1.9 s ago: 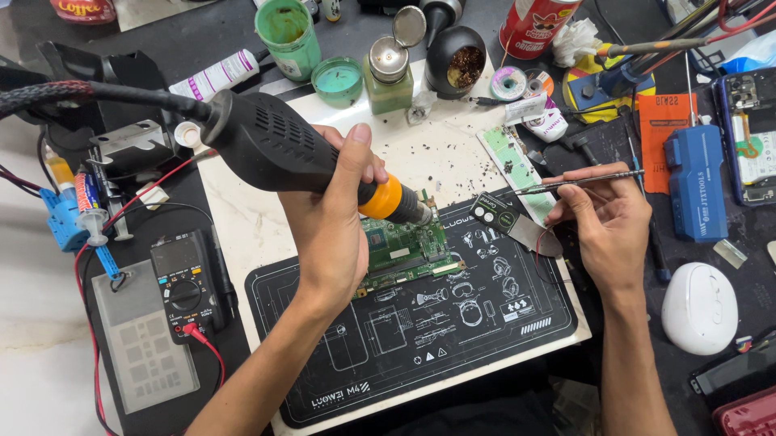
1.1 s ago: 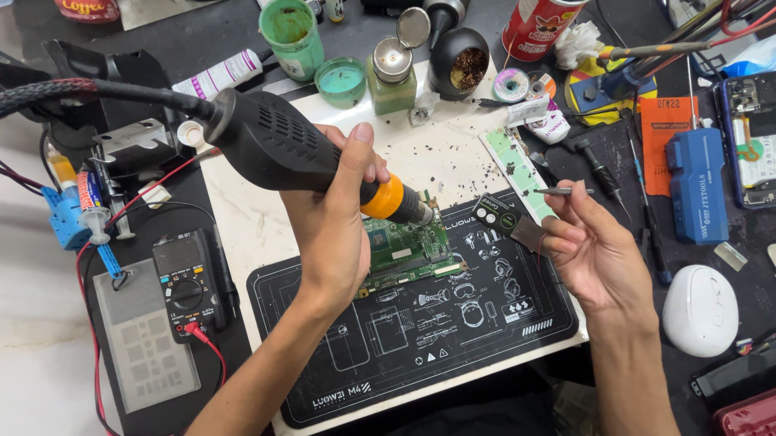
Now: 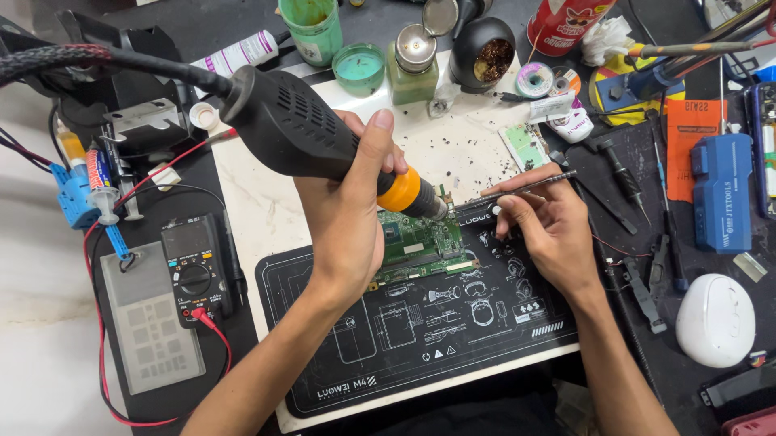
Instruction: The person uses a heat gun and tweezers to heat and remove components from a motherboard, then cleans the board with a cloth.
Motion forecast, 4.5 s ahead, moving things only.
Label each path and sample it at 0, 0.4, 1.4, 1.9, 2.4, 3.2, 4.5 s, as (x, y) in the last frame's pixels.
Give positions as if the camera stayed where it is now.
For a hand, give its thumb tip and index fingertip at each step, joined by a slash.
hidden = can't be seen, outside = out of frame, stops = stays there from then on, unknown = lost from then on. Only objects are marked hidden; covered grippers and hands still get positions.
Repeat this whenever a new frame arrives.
metal tweezers: (519, 190) (514, 193) (517, 187) (523, 185) (546, 181) (520, 197) (508, 202)
right hand: (507, 200)/(509, 188) (502, 201)/(504, 189) (511, 196)/(510, 184) (519, 193)/(520, 182) (568, 175)/(550, 172) (505, 205)/(509, 194) (496, 210)/(496, 200)

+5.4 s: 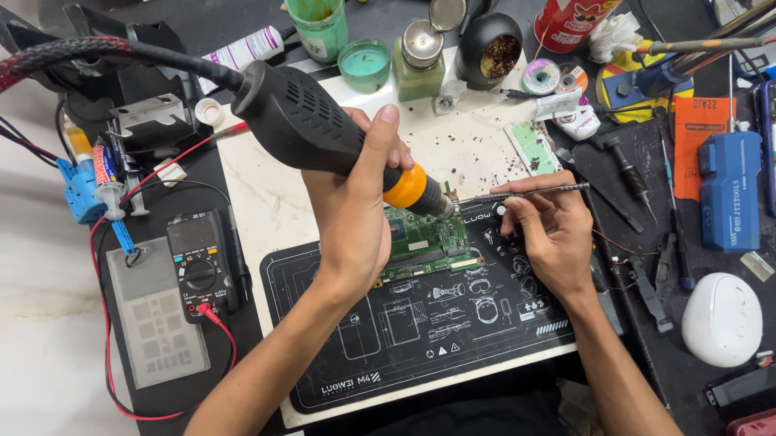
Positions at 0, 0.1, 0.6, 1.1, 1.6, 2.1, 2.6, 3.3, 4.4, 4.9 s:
right hand: (513, 200)/(521, 189) (512, 201)/(519, 190) (504, 205)/(509, 193) stops

